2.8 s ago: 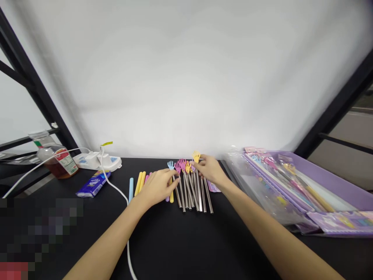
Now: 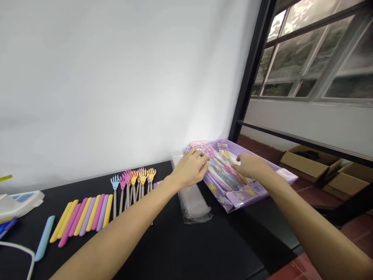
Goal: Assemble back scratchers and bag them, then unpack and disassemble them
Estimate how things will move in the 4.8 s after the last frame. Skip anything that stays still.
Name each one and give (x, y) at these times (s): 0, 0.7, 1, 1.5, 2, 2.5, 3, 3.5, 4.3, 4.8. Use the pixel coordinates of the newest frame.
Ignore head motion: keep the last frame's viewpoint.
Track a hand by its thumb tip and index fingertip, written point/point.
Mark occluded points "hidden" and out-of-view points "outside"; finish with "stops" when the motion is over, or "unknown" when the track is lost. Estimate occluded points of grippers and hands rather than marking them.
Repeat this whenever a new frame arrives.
yellow-claw metal back scratcher: (231, 163) (180, 165) (131, 176) (127, 185) (138, 190) (153, 184) (149, 185) (156, 174) (171, 157) (162, 173)
yellow handle grip: hidden (198, 181) (146, 187) (139, 192) (151, 198) (161, 209) (154, 198) (165, 188) (174, 169) (168, 180)
clear plastic sleeve: (234, 166) (184, 168) (132, 177) (95, 177) (110, 182) (138, 242) (123, 249) (115, 259) (104, 264) (121, 262)
small purple label card: (222, 145) (152, 139) (83, 160) (42, 168) (71, 169) (122, 163) (131, 187) (146, 193) (159, 180) (159, 191)
left hand: (208, 163)/(210, 162) (183, 155)/(185, 158) (133, 173)/(132, 168) (101, 174)/(94, 169) (97, 176)/(101, 177) (121, 178)/(125, 182) (134, 195)/(138, 182) (141, 203)/(144, 183) (125, 187)/(129, 182) (119, 184)/(118, 181)
right hand: (232, 166)/(233, 165) (188, 162)/(190, 161) (153, 183)/(156, 185) (142, 199)/(150, 190) (142, 202)/(141, 194) (139, 191)/(140, 174) (134, 198)/(129, 187) (150, 189)/(148, 182) (158, 174)/(166, 180) (159, 182)/(167, 187)

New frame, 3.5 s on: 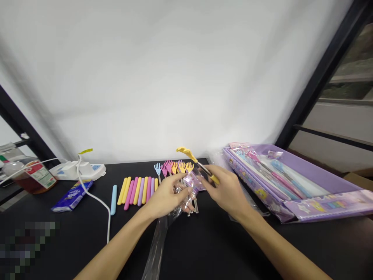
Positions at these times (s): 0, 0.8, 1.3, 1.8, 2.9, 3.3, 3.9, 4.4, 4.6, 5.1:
yellow-claw metal back scratcher: (201, 166) (216, 152) (200, 167) (238, 143) (274, 165) (280, 149) (194, 160) (188, 175) (192, 178) (209, 180)
pink-claw metal back scratcher: (272, 173) (272, 173) (272, 173) (272, 173) (272, 173) (272, 173) (175, 170) (170, 171) (172, 176) (201, 188)
yellow handle grip: (214, 180) (223, 164) (209, 175) (247, 156) (286, 172) (293, 159) (205, 170) (202, 184) (205, 185) (222, 186)
pink handle grip: (289, 187) (289, 187) (289, 187) (289, 187) (289, 187) (289, 187) (184, 185) (181, 181) (185, 186) (234, 200)
clear plastic sleeve: (161, 232) (153, 233) (165, 236) (235, 199) (235, 199) (235, 199) (235, 199) hidden hidden hidden
clear plastic sleeve: hidden hidden hidden hidden hidden (276, 169) (179, 177) (168, 169) (159, 165) (187, 184)
small purple label card: (196, 181) (206, 172) (200, 184) stops
small pink label card: hidden hidden hidden hidden hidden hidden (156, 139) (143, 147) (138, 144) (152, 162)
left hand: (196, 189)/(191, 172) (179, 172)/(179, 169) (170, 169)/(169, 166) (203, 142)/(199, 140) (274, 184)/(275, 178) (257, 177)/(261, 174) (183, 160)/(182, 161) (171, 165)/(166, 159) (163, 163)/(157, 158) (150, 162)/(147, 158)
right hand: (201, 178)/(197, 171) (206, 166)/(213, 173) (201, 175)/(209, 180) (228, 160)/(232, 157) (280, 177)/(284, 176) (284, 163)/(285, 167) (191, 171)/(191, 176) (186, 191)/(191, 193) (196, 195)/(200, 197) (209, 199)/(198, 189)

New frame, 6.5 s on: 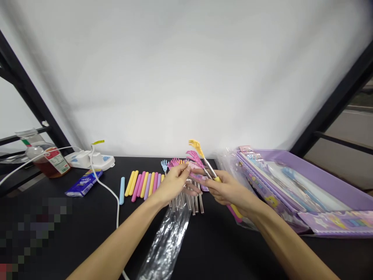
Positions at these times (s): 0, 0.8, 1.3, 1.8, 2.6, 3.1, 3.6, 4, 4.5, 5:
yellow-claw metal back scratcher: (213, 173) (216, 161) (212, 168) (231, 161) (265, 147) (241, 161) (256, 140) (224, 161) (263, 148) (237, 161)
pink-claw metal back scratcher: (211, 178) (212, 164) (210, 171) (227, 163) (256, 150) (237, 166) (242, 149) (222, 163) (256, 150) (233, 164)
yellow handle grip: (228, 198) (222, 171) (221, 180) (241, 179) (278, 177) (265, 172) (253, 166) (232, 169) (276, 170) (272, 167)
pink handle grip: (232, 210) hidden hidden hidden (269, 181) (255, 175) (241, 169) hidden hidden hidden
clear plastic sleeve: (168, 237) (160, 231) (159, 237) (157, 237) (245, 188) (250, 200) (248, 198) (241, 197) (251, 176) (253, 200)
small pink label card: (194, 169) (199, 175) (197, 176) (203, 178) (214, 181) stops
left hand: (197, 166)/(200, 171) (198, 172)/(195, 181) (196, 171)/(193, 182) (183, 165)/(182, 158) (213, 141)/(210, 136) (241, 184)/(236, 168) (219, 166)/(222, 172) (214, 184)/(214, 186) (217, 179)/(221, 179) (237, 188)/(235, 175)
right hand: (199, 182)/(193, 176) (202, 172)/(205, 178) (200, 179)/(202, 185) unknown

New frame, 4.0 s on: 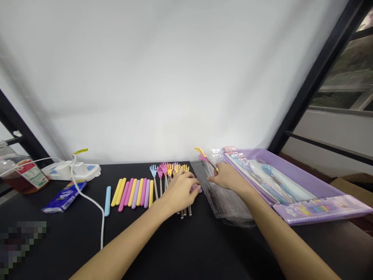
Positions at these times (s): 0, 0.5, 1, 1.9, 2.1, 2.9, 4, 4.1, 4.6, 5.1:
yellow-claw metal back scratcher: (210, 163) (242, 149) (222, 162) (236, 151) (231, 151) (194, 174) (204, 181) (203, 183) stops
pink-claw metal back scratcher: (210, 164) (239, 151) (223, 165) (236, 154) (225, 156) (189, 171) (201, 179) (200, 181) stops
yellow handle grip: (217, 170) (254, 168) (250, 166) (244, 163) (227, 174) (186, 182) (192, 191) (186, 199) (194, 192) (191, 194)
pink handle grip: hidden hidden hidden hidden (221, 176) (178, 181) (187, 189) (185, 191) (185, 193) (181, 195)
clear plastic sleeve: (226, 196) (232, 176) (235, 199) (239, 200) stops
left hand: (200, 186)/(202, 188) (203, 181)/(207, 180) (222, 188)/(220, 175) (225, 181)/(223, 171) (215, 173)/(219, 179) (188, 180)/(187, 186) (202, 192)/(193, 200) (204, 192)/(189, 202) (204, 199)/(186, 212) (198, 197)/(185, 213)
right hand: (211, 178)/(215, 176) (228, 164)/(236, 161) (233, 178)/(227, 175) (231, 157)/(233, 161) (223, 144)/(222, 150) (197, 159)/(197, 164) (209, 152)/(216, 174) (208, 151)/(215, 174) (211, 150)/(217, 173) (215, 151)/(217, 175)

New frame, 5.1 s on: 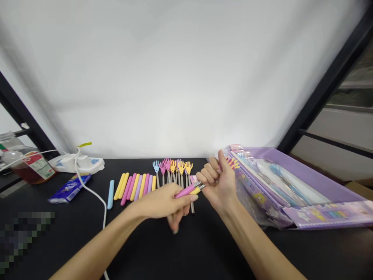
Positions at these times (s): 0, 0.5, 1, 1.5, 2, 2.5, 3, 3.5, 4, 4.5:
yellow-claw metal back scratcher: (209, 182) (213, 179) (206, 183) (209, 182) (215, 175) (216, 172) (227, 172) (243, 166) (236, 167) (242, 166)
pink-claw metal back scratcher: (204, 180) (209, 177) (203, 181) (205, 182) (210, 175) (209, 171) (215, 176) (223, 170) (219, 173) (216, 171)
yellow handle grip: (194, 191) (201, 187) (193, 195) (195, 196) (181, 196) (182, 188) (196, 193) (201, 179) (202, 186) (205, 179)
pink handle grip: (184, 192) (195, 187) (184, 196) (184, 198) (169, 197) (174, 198) (179, 199) (186, 182) (184, 194) (167, 192)
left hand: (202, 195)/(187, 210) (204, 189)/(193, 199) (199, 200)/(182, 216) (201, 200)/(181, 215) (185, 203)/(167, 215) (190, 188)/(182, 195) (189, 205)/(176, 219) (188, 185)/(178, 191) (184, 197)/(169, 214) (159, 199)/(140, 215)
right hand: (221, 148)/(223, 172) (219, 149)/(223, 173) (214, 149)/(219, 174) (221, 148)/(225, 171) (239, 144)/(243, 163) (231, 144)/(229, 163) (232, 149)/(238, 168) (246, 147)/(249, 166) (240, 146)/(244, 164) (256, 149)/(262, 164)

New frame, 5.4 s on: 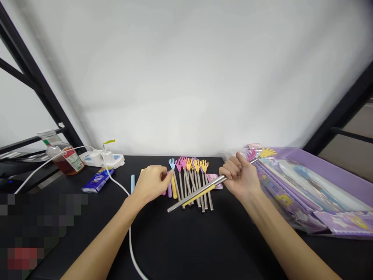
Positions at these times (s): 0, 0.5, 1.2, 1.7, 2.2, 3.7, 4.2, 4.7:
yellow-claw metal back scratcher: (227, 177) (240, 169) (245, 172) (248, 172) (250, 171) (242, 175) (233, 173) (212, 165)
pink-claw metal back scratcher: (214, 183) (227, 173) (230, 172) (235, 170) (240, 171) (238, 173) (230, 170) (212, 162)
yellow handle grip: (199, 195) (206, 187) (206, 189) (197, 184) (206, 190) (163, 177) hidden hidden
left hand: (173, 171)/(167, 184) (203, 192)/(194, 204) (202, 199)/(192, 210) (200, 184)/(190, 194) (209, 191)/(194, 203) (163, 179)/(155, 188) (192, 164)/(191, 175) (182, 163)/(176, 172)
right hand: (235, 154)/(243, 170) (246, 149)/(252, 166) (256, 144)/(261, 164) (270, 146)/(268, 166) (256, 147)/(261, 166) (255, 151)/(259, 169) (249, 153)/(252, 170) (258, 145)/(254, 153)

